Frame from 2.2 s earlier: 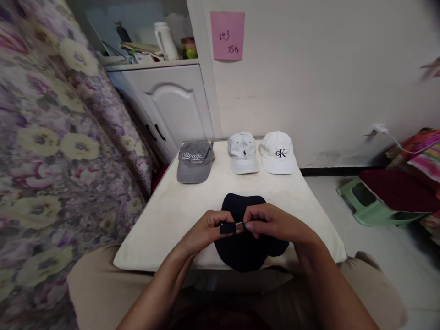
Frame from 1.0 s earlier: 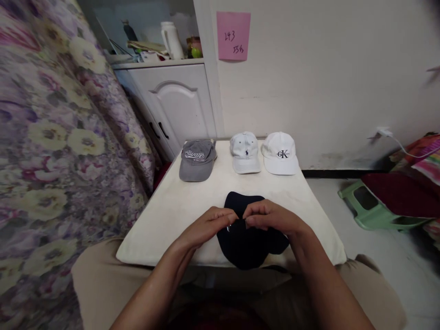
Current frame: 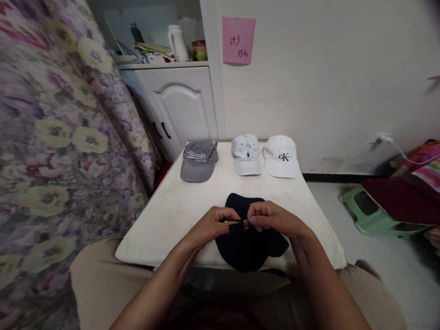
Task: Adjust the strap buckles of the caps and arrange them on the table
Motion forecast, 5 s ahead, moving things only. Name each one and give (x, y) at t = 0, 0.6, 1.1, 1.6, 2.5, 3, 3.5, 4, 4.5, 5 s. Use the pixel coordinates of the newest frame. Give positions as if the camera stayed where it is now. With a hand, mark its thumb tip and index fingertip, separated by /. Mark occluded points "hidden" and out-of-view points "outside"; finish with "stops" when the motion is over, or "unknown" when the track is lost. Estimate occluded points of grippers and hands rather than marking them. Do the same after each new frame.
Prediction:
left hand: (245, 226)/(240, 229) (245, 227)/(237, 228) (246, 228)/(235, 230) (243, 226)/(235, 229) (233, 209)/(237, 226) unknown
right hand: (248, 223)/(253, 226) (250, 223)/(254, 225) (250, 224)/(252, 227) (245, 226)/(247, 225) (248, 223)/(248, 224) (246, 222)/(248, 223) (256, 221)/(260, 222) (260, 231)/(260, 225) (268, 229)/(260, 218) (264, 229)/(257, 218)

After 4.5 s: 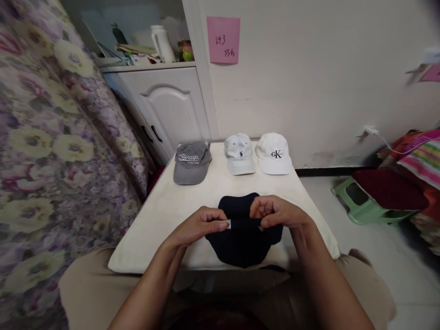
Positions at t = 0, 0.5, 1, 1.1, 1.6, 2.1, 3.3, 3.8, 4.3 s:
navy baseball cap: (243, 232) (240, 233) (229, 236) (225, 238) (229, 242) (231, 245) (230, 247) (220, 248) (220, 252)
left hand: (229, 225)/(224, 231) (232, 230)/(230, 234) (221, 231)/(219, 232) (219, 231)/(218, 232) (219, 232)/(229, 226) (224, 234)/(230, 225) (220, 249)/(222, 220) (213, 238)/(221, 221) (214, 241)/(223, 226)
right hand: (261, 228)/(253, 217) (258, 228)/(250, 218) (249, 238)/(243, 222) (248, 247)/(236, 224) (251, 252)/(237, 228) (234, 235)/(239, 238) (232, 239)/(234, 230) (231, 238)/(233, 229) (226, 245)/(232, 240)

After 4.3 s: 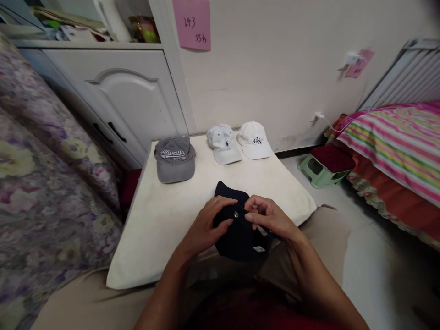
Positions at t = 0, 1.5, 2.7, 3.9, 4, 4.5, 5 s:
left hand: (232, 218)/(237, 204) (239, 219)/(240, 211) stops

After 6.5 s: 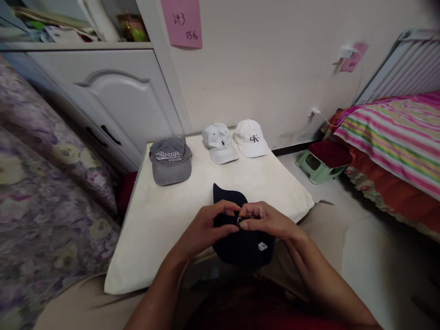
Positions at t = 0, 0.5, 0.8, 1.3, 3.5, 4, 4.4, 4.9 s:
navy baseball cap: (241, 229) (237, 228) (235, 229) (234, 229) (232, 210) (239, 205) (236, 201) (236, 203)
left hand: (239, 228)/(241, 213) (232, 220)/(231, 222) (239, 221)/(234, 229) (234, 220)/(230, 230) (203, 179)/(210, 182) (211, 179)/(217, 186) (211, 177)/(220, 176) (212, 178)/(224, 176)
right hand: (239, 226)/(242, 225) (247, 227)/(249, 228) (245, 228)/(248, 229) (248, 222)/(250, 229) (256, 178)/(248, 171) (260, 177)/(254, 166) (256, 172)/(250, 164) (251, 171)/(245, 166)

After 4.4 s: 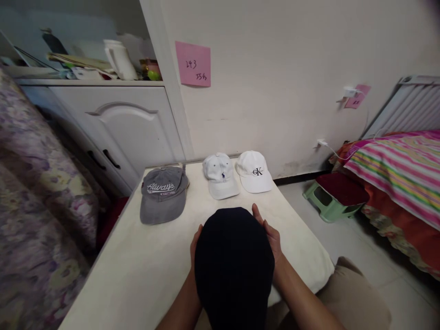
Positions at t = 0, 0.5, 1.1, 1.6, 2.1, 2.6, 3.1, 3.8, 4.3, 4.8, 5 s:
navy baseball cap: (234, 266) (234, 264) (237, 269) (235, 275) (235, 272) (241, 276) (244, 279) (244, 283) (250, 287) (259, 282) (273, 251)
left hand: (206, 226)/(217, 226) (208, 224)/(223, 222) (209, 237)/(215, 231) (215, 250)/(221, 243) (208, 252)/(211, 240) (213, 242)/(226, 233) (210, 251)/(225, 238) (211, 251)/(230, 240) (207, 248)/(227, 237) (211, 242)/(231, 232) (218, 239)/(237, 236)
right hand: (262, 223)/(255, 209) (255, 218)/(248, 208) (265, 229)/(259, 223) (284, 269)/(283, 259) (267, 320)/(258, 309) (277, 321)/(273, 308) (284, 319)/(278, 305) (291, 329)/(283, 313) outside/(289, 312) (308, 329)/(299, 307) (317, 291)/(308, 276)

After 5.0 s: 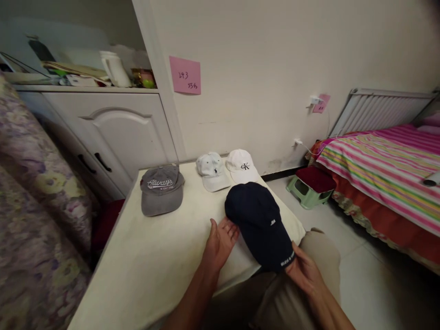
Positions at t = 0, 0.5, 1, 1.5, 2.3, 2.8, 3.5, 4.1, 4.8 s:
navy baseball cap: (258, 224) (265, 195) (268, 203) (267, 204) (259, 193) (264, 202) stops
left hand: (215, 218)/(230, 214) (229, 226)/(234, 226) (230, 229)/(233, 228) (231, 230)/(233, 229) (231, 230)/(233, 229) (232, 230)/(234, 229) (242, 215)/(243, 208) unknown
right hand: (290, 243)/(285, 237) (284, 211)/(283, 204) (291, 218)/(293, 211) (292, 221)/(293, 212) (279, 208)/(282, 203) (289, 216)/(292, 212) (291, 218)/(293, 214) (293, 224)/(298, 219) (289, 227)/(293, 218)

